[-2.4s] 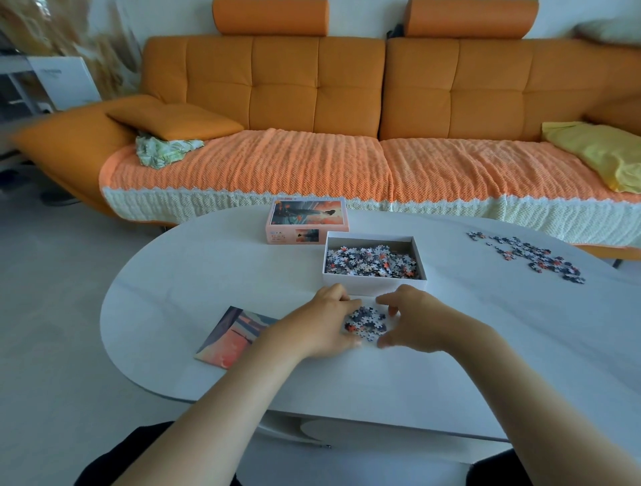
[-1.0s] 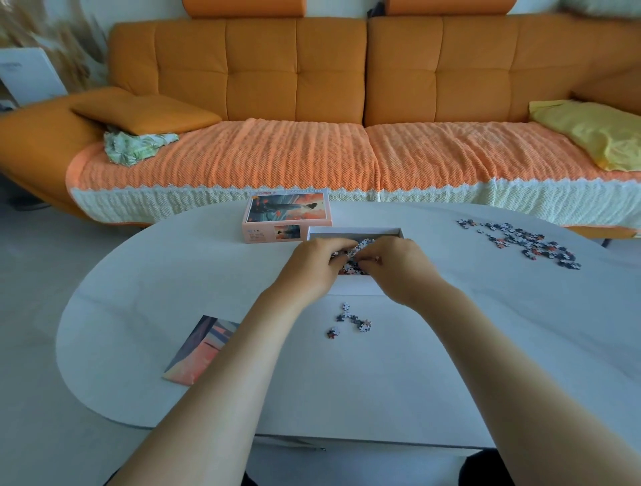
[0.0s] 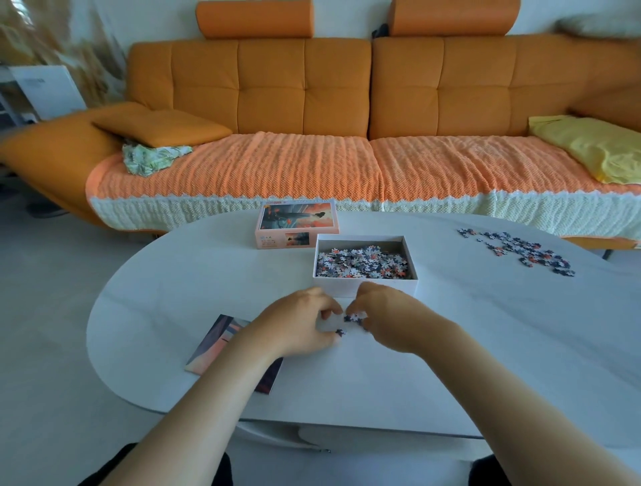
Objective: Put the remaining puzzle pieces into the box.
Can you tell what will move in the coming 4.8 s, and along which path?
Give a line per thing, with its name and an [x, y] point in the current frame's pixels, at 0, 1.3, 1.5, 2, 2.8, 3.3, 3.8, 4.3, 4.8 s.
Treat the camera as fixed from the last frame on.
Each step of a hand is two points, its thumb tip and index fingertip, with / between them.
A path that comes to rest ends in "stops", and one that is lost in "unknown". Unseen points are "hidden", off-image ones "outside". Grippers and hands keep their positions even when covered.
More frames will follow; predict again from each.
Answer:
left hand: [340, 333]/[343, 313] [338, 307]/[351, 309] [341, 303]/[349, 307] [345, 311]/[350, 314] [328, 298]/[345, 293] [346, 261]/[358, 259] [365, 284]/[363, 260] [354, 286]/[357, 253] [471, 252]/[480, 234]
right hand: [366, 319]/[345, 314] [382, 283]/[365, 283] [382, 263]/[371, 256] [377, 333]/[374, 332] [355, 334]/[350, 329] [377, 259]/[369, 257] [363, 275]/[362, 260] [364, 277]/[361, 260] [486, 264]/[484, 245]

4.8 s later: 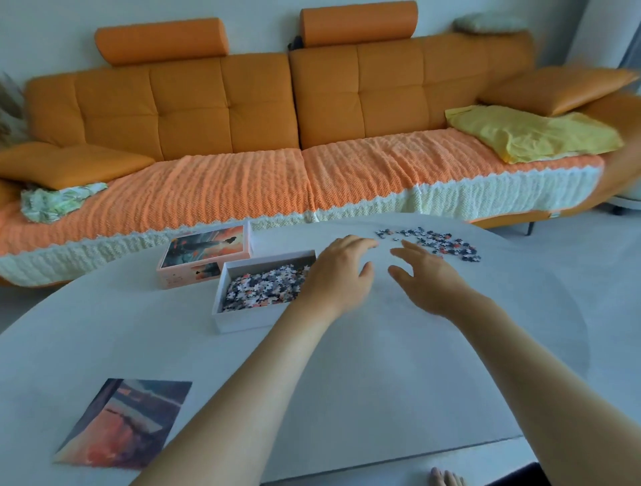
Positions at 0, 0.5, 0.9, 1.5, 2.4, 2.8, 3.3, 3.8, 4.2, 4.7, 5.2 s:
bunch of loose puzzle pieces: [436, 243] [423, 240] [414, 236] [403, 278] [340, 352] [340, 352] [361, 348] [314, 360] [279, 360] [283, 353] [287, 344]
left hand: [368, 259]/[376, 238] [403, 245]/[381, 221] [407, 237]/[408, 216] [401, 280]/[402, 254] [297, 302]/[308, 276] [347, 266]/[346, 248] [388, 357]/[390, 311] [316, 355]/[328, 348] [270, 350]/[274, 314] [276, 370]/[277, 321] [272, 343]/[281, 335]
right hand: [389, 267]/[389, 247] [426, 251]/[449, 226] [415, 243]/[420, 218] [410, 283]/[406, 258] [355, 309]/[330, 298] [392, 261]/[397, 236] [379, 286]/[385, 263] [322, 351]/[324, 342] [293, 348]/[286, 322] [279, 384]/[285, 317] [283, 348]/[282, 323]

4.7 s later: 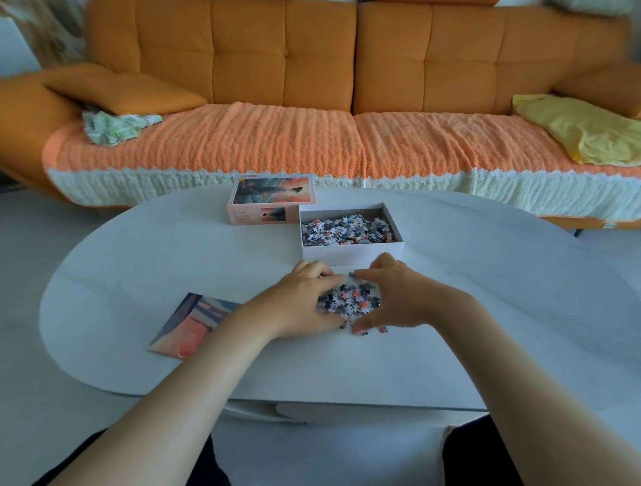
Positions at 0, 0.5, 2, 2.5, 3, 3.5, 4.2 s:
bunch of loose puzzle pieces: [351, 302] [354, 294] [353, 303] [358, 306] [351, 304] [345, 293] [344, 280]
left hand: [345, 315]/[346, 272] [341, 290]/[350, 285] [329, 252]/[340, 240] [331, 301]/[337, 278] [318, 297]/[334, 282] [344, 310]/[342, 270] [336, 268]/[345, 263]
right hand: [350, 326]/[352, 269] [351, 297]/[350, 275] [376, 242]/[364, 239] [377, 296]/[353, 282] [372, 317]/[370, 291] [344, 311]/[351, 284] [352, 272]/[345, 264]

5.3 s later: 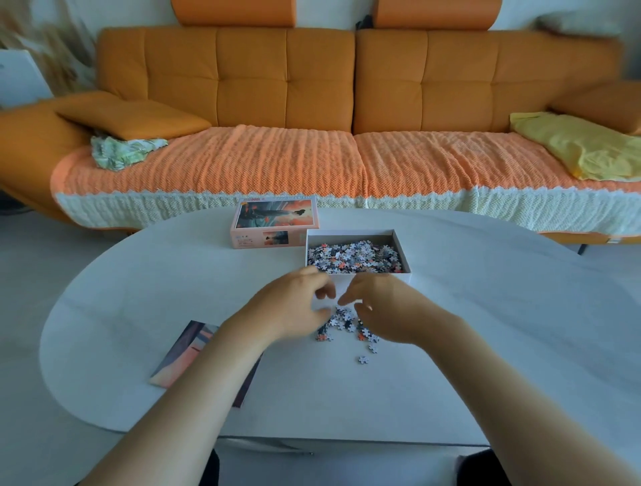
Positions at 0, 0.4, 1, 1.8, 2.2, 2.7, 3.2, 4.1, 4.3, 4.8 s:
bunch of loose puzzle pieces: [347, 328] [353, 333] [357, 330] [348, 310] [360, 247] [350, 264] hidden hidden hidden hidden
left hand: [330, 307]/[335, 298] [328, 325]/[339, 311] [353, 348]/[338, 317] [347, 317]/[354, 311] [354, 250]/[360, 241] [336, 271]/[348, 271] [336, 276]/[344, 256] [346, 342]/[346, 327] [341, 329]/[344, 318] [339, 327]/[341, 318]
right hand: [359, 301]/[335, 298] [375, 310]/[345, 300] [369, 339]/[362, 305] [360, 323]/[355, 315] [368, 248]/[358, 237] [363, 270]/[347, 271] [362, 270]/[348, 260] [365, 329]/[350, 302] [367, 326]/[344, 306] [365, 347]/[355, 319]

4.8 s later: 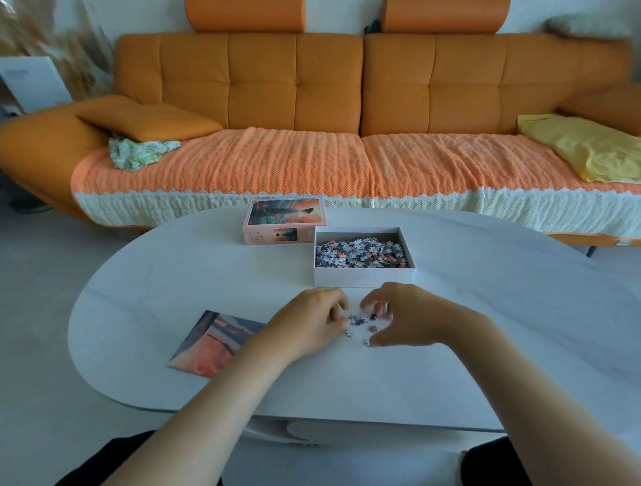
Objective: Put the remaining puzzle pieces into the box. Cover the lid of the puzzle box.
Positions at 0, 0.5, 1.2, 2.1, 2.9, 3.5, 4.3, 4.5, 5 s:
folded puzzle picture sheet: [216, 344] [216, 344] [216, 344] [216, 344] [216, 344] [216, 344] [233, 350] [260, 335] [290, 300]
left hand: [346, 318]/[347, 310] [347, 323]/[349, 302] [352, 331]/[351, 326] [339, 303]/[349, 303] [329, 246]/[342, 241] [349, 275]/[344, 241] [242, 335]/[250, 305] [253, 374]/[265, 315] [264, 303]/[279, 297]
right hand: [370, 337]/[361, 310] [362, 330]/[359, 311] [350, 329]/[351, 314] [360, 300]/[361, 297] [349, 272]/[342, 254] [350, 271]/[353, 246] [254, 346]/[251, 343] [268, 344]/[288, 324] [319, 299]/[302, 289]

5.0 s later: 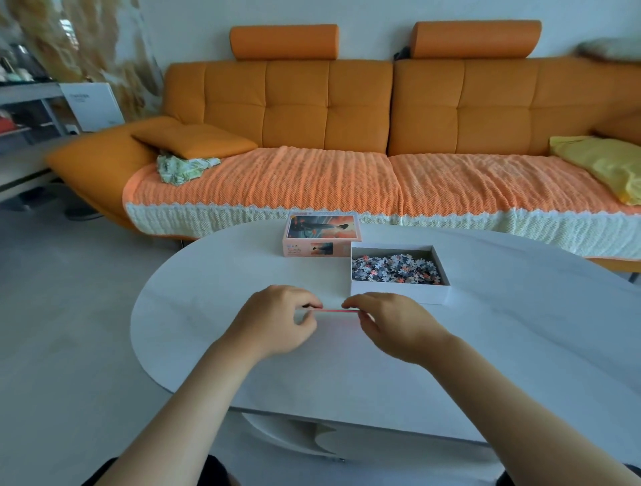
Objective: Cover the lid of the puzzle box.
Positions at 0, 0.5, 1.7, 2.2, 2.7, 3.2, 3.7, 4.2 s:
folded puzzle picture sheet: [334, 310] [387, 255] [388, 267] [388, 267] hidden hidden hidden hidden
pink illustrated puzzle box lid: [322, 234] [322, 234] [320, 232] [360, 220] [398, 254] [400, 257] stops
left hand: [310, 311]/[321, 306] [368, 273]/[373, 253] [311, 243]/[292, 225] [340, 248]/[326, 216] [367, 277]/[366, 247] [369, 282]/[365, 248] [369, 286]/[364, 252] [375, 249]/[373, 235]
right hand: [359, 310]/[343, 300] [427, 265]/[404, 251] [333, 244]/[338, 233] [391, 245]/[383, 212] [428, 277]/[431, 243] [430, 283]/[433, 250] [428, 289]/[433, 256] [425, 251]/[424, 234]

